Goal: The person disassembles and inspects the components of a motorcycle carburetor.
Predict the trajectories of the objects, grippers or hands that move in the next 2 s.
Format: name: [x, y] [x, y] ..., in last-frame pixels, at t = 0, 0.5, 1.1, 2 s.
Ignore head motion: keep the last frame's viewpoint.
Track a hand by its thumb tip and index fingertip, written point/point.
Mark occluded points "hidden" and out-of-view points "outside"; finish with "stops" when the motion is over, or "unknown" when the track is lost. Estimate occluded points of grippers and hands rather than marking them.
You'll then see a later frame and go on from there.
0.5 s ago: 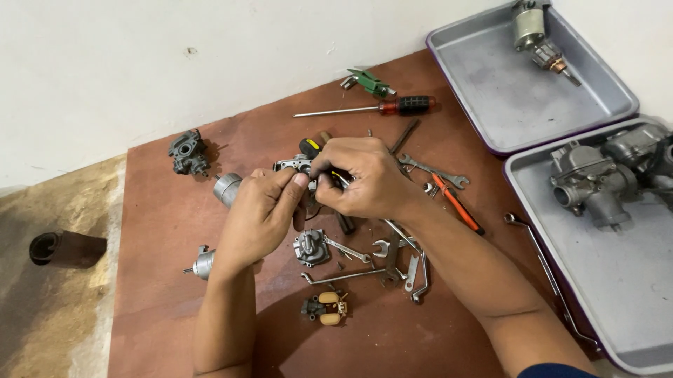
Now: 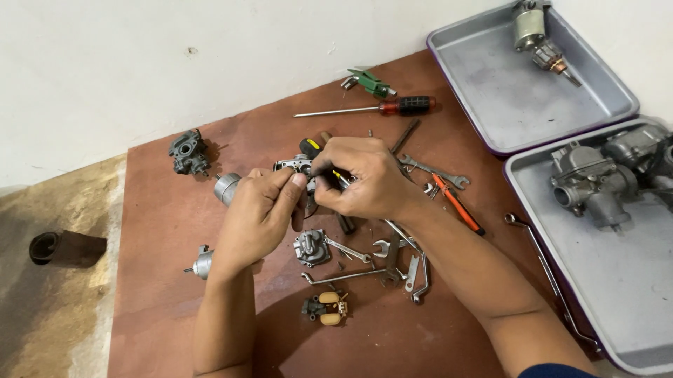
left hand: [305, 175]/[303, 206] [294, 171]/[295, 204] [292, 171]/[293, 203] [305, 178]/[300, 206]
right hand: [319, 177]/[320, 171] [315, 180]/[306, 163] [312, 178]/[311, 168] [318, 174]/[316, 171]

